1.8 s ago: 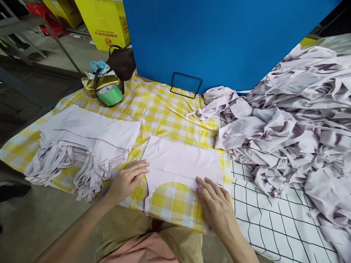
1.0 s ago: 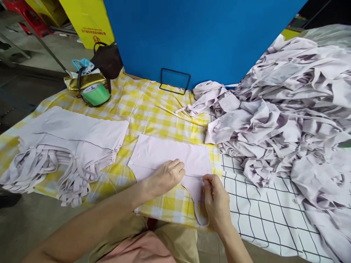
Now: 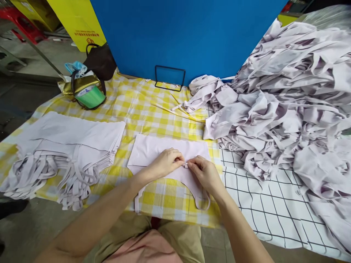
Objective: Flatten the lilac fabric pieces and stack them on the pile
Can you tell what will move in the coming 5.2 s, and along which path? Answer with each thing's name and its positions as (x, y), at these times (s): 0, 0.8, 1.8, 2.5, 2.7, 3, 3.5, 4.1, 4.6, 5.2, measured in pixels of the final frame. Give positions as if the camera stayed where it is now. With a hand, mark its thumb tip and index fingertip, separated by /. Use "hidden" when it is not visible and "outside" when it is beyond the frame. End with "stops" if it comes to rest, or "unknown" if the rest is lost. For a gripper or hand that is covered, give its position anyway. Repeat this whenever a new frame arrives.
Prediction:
left hand: (182, 162)/(183, 166) (180, 163)/(183, 166) (184, 166)/(185, 168) (182, 165)/(184, 168) (184, 167)/(184, 168) (184, 166)/(183, 169) (181, 167)/(184, 170) (182, 173)/(183, 174) (176, 176)/(184, 174) (165, 179)/(172, 176)
right hand: (189, 163)/(186, 167) (190, 165)/(188, 168) (189, 167)/(186, 169) (189, 167)/(187, 170) (189, 167)/(186, 170) (189, 167)/(185, 171) (190, 169)/(184, 171) (192, 174)/(185, 174) (196, 180)/(185, 169) (203, 180)/(197, 168)

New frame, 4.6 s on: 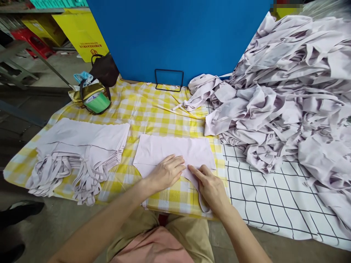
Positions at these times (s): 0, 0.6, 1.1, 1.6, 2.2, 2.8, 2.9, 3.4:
left hand: (180, 171)/(187, 169) (169, 174)/(176, 172) (153, 171)/(162, 165) (142, 172)/(149, 165) (134, 163)/(138, 156) (143, 158)/(138, 151) (143, 158)/(137, 152) (143, 156)/(141, 160)
right hand: (200, 175)/(188, 165) (205, 174)/(199, 164) (204, 178)/(190, 166) (206, 182)/(191, 170) (221, 178)/(218, 174) (204, 161)/(208, 168) (208, 162)/(210, 165) (202, 164)/(205, 164)

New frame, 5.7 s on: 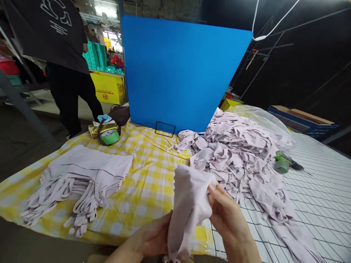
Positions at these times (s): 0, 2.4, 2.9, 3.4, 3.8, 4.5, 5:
lilac strappy top: (189, 205) (158, 191) (158, 194) (157, 194) (158, 194) (159, 194) (159, 192)

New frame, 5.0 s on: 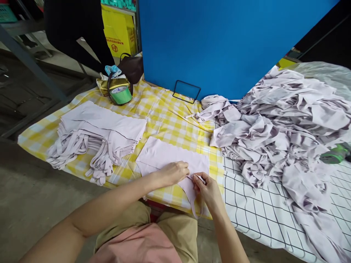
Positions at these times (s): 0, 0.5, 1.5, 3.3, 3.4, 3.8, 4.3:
left hand: (185, 174)/(185, 177) (186, 172)/(188, 174) (186, 172)/(187, 174) (141, 175)/(153, 170) (140, 180)/(153, 174) (141, 185)/(153, 182) (143, 190)/(147, 192)
right hand: (192, 174)/(192, 179) (192, 172)/(189, 174) (193, 172)/(189, 176) (143, 209)/(144, 200) (138, 207)/(136, 210) (157, 242)/(156, 232) (131, 202)/(131, 200)

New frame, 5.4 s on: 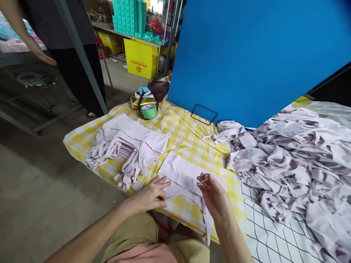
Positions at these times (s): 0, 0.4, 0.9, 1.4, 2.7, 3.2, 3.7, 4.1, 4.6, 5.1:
lilac strappy top: (191, 180) (193, 180) (194, 183) (193, 182) (194, 181) (194, 181) (193, 181) (195, 183) (194, 184) (203, 174)
left hand: (166, 207)/(163, 206) (177, 186)/(178, 191) (176, 186)/(175, 191) (176, 183)/(177, 182) (179, 177)/(179, 179) (179, 178)/(176, 179) (170, 175)/(177, 180) (171, 166)/(176, 169) (174, 157)/(170, 154) (182, 148)/(181, 146)
right hand: (210, 174)/(207, 176) (193, 179)/(190, 187) (180, 190)/(179, 186) (184, 184)/(181, 186) (187, 178)/(184, 181) (184, 176)/(180, 179) (168, 218)/(166, 208) (162, 244)/(162, 224) (221, 181)/(225, 186) (234, 179)/(239, 183)

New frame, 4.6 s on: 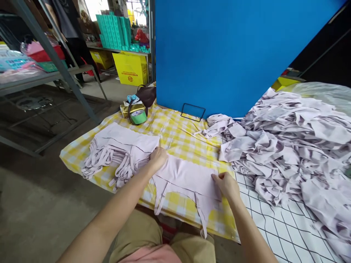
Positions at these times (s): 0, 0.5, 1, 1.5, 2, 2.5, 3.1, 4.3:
lilac strappy top: (188, 180) (196, 169) (195, 169) (194, 168) (195, 168) (195, 167) (195, 168) (194, 172)
left hand: (167, 157)/(163, 154) (174, 147)/(172, 146) (169, 151)/(173, 142) (168, 153)/(173, 145) (166, 161)/(168, 154) (169, 197)/(167, 198) (162, 199)/(163, 203) (188, 186)/(192, 175)
right hand: (214, 174)/(218, 178) (225, 169)/(230, 173) (224, 173)/(222, 166) (224, 175)/(221, 169) (222, 197)/(223, 202) (210, 211)/(216, 224) (208, 219)/(210, 211) (218, 179)/(222, 175)

